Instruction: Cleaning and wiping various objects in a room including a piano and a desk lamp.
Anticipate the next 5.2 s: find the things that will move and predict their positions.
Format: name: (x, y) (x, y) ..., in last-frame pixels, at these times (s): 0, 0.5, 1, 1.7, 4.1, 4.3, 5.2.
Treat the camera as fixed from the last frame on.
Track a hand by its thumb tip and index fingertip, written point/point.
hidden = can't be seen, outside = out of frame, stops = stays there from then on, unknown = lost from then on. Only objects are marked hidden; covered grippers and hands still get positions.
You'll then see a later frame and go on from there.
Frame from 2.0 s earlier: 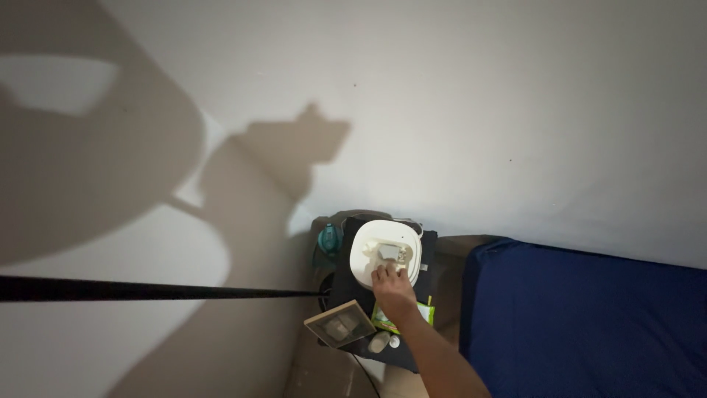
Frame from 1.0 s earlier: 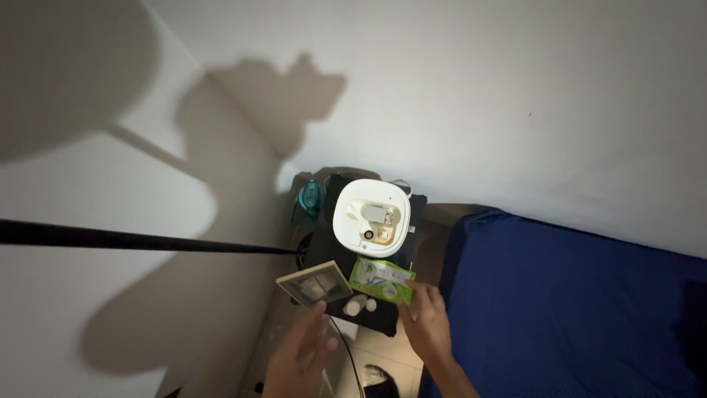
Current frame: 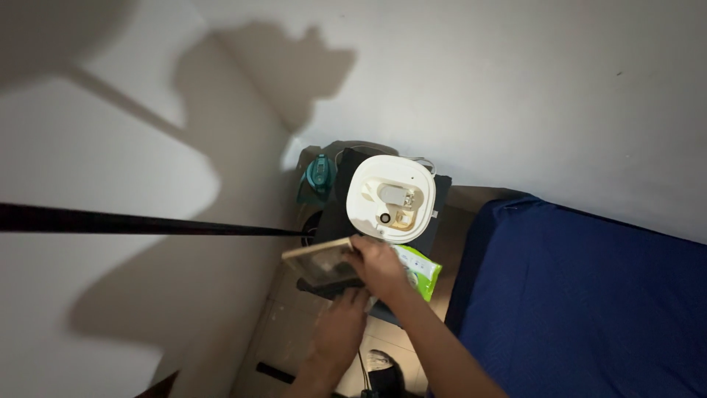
small white bottle: (365, 291) (363, 287) (370, 289) (382, 290) outside outside hidden
left hand: (362, 316)/(366, 293) (362, 307)/(359, 286) (373, 303)/(369, 283) (379, 312)/(369, 278) outside outside outside
right hand: (345, 256)/(351, 247) (392, 250)/(398, 239) (419, 284)/(411, 263) (407, 319)/(414, 302) outside outside outside

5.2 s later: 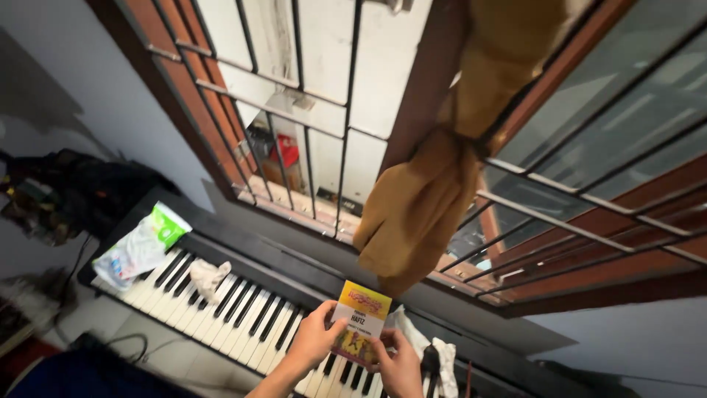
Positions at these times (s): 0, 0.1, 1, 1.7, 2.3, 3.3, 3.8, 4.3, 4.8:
yellow name badge card: (359, 324) (352, 331) (337, 333) stops
crumpled white wipe: (208, 277) (208, 277) (233, 284) (326, 290) (397, 354) (418, 352) (412, 356) (412, 364) (327, 356)
crumpled white wipe: (407, 328) (407, 328) (395, 336) outside (435, 349) outside outside outside outside
left hand: (347, 319)/(346, 309) (338, 328)/(334, 318) (229, 291)/(226, 278) (314, 304)/(318, 291) (366, 371)/(370, 342) (423, 389)/(433, 371) outside/(428, 387) (380, 380)/(398, 356) (314, 363)/(318, 351)
right hand: (376, 337)/(379, 334) (365, 346)/(370, 343) (400, 352)/(418, 330) outside (436, 372)/(443, 357) outside outside outside/(477, 396) (412, 381)/(415, 376)

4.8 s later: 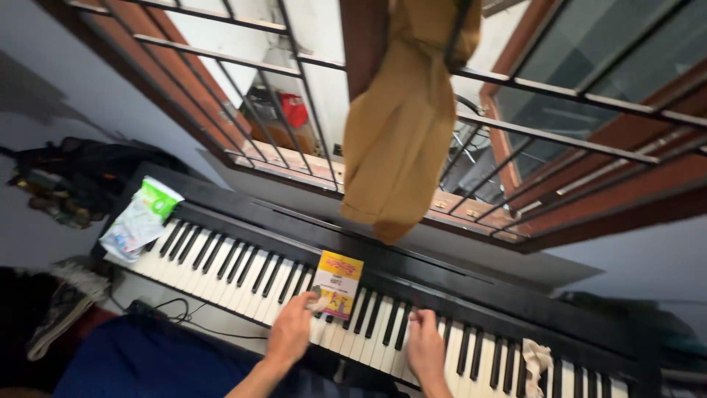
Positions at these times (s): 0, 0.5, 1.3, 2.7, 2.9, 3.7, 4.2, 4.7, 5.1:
yellow name badge card: (336, 284) (340, 284) (232, 245) (121, 214) (97, 211) outside outside outside outside
crumpled white wipe: (316, 303) hidden hidden (34, 293) (42, 245) hidden hidden hidden hidden
thin reddish-brown pencil: hidden hidden (275, 240) (169, 185) (144, 180) outside outside outside outside
large green and white wipes pack: (141, 219) (141, 219) (155, 218) (174, 245) (174, 245) hidden hidden hidden hidden
left hand: (310, 310)/(314, 299) (173, 288)/(177, 290) (103, 216)/(103, 216) (24, 284)/(36, 283) (31, 240)/(43, 237) outside outside outside outside
right hand: (412, 320)/(415, 315) (353, 297)/(362, 301) (252, 250)/(260, 249) (148, 206)/(151, 203) (125, 201)/(128, 199) outside outside outside outside

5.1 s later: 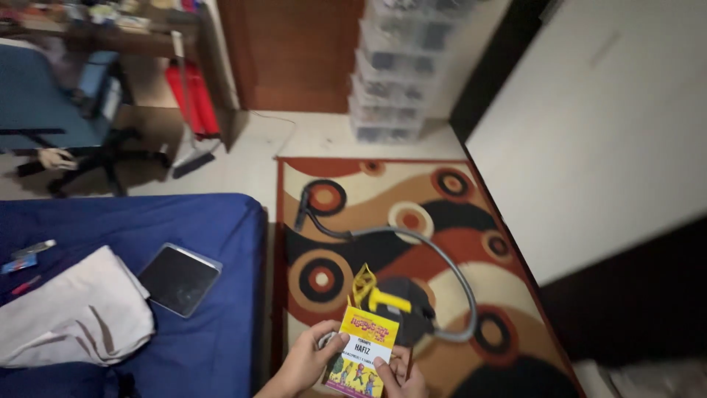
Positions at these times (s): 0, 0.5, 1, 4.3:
yellow name badge card: (362, 353) (334, 200) (318, 127) hidden
thin reddish-brown pencil: (409, 363) (373, 197) (363, 108) hidden
left hand: (346, 338)/(350, 338) (318, 181)/(321, 184) (308, 98)/(310, 102) unknown
right hand: (379, 363)/(383, 350) (349, 198)/(346, 198) (341, 116)/(340, 114) outside

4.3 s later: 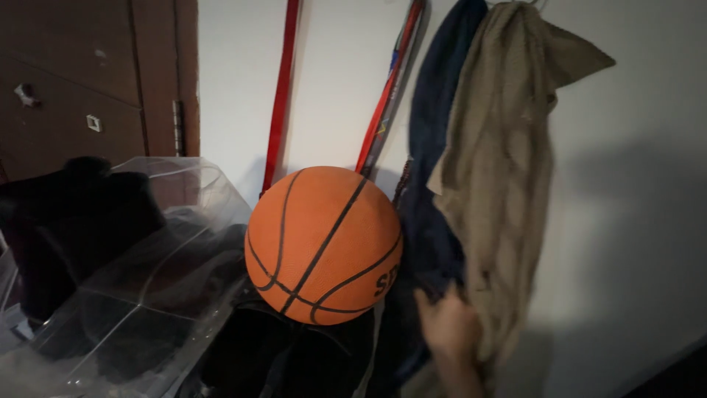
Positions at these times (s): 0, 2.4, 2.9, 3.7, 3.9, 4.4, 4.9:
yellow name badge card: hidden outside outside (255, 385) (259, 384) (259, 384) hidden

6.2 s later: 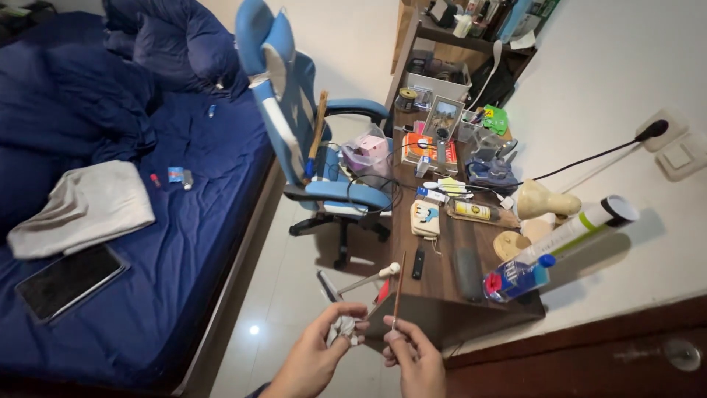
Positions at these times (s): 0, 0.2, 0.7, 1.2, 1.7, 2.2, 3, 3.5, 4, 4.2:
crumpled white wipe: (344, 331) (362, 263) (376, 182) (404, 169) (403, 168) (383, 198) (510, 170) (534, 179) (553, 184) (524, 188)
thin reddish-brown pencil: (398, 294) (413, 260) (437, 237) (445, 257) (450, 254) stops
left hand: (350, 339)/(364, 312) (362, 272)/(384, 251) (378, 186)/(386, 180) (408, 161)/(415, 167) (393, 144)/(408, 156) (352, 135)/(359, 143) (412, 182)/(415, 188) (523, 185)/(521, 190) (524, 188)/(521, 192) (508, 193)/(507, 197)
right hand: (392, 334)/(388, 321) (407, 287)/(405, 277) (420, 243)/(429, 241) (439, 259)/(449, 259) (412, 177)/(413, 175) (396, 202)/(398, 200) (506, 176)/(514, 177) (520, 188)/(528, 176) (543, 187)/(547, 183) (514, 190)/(519, 187)

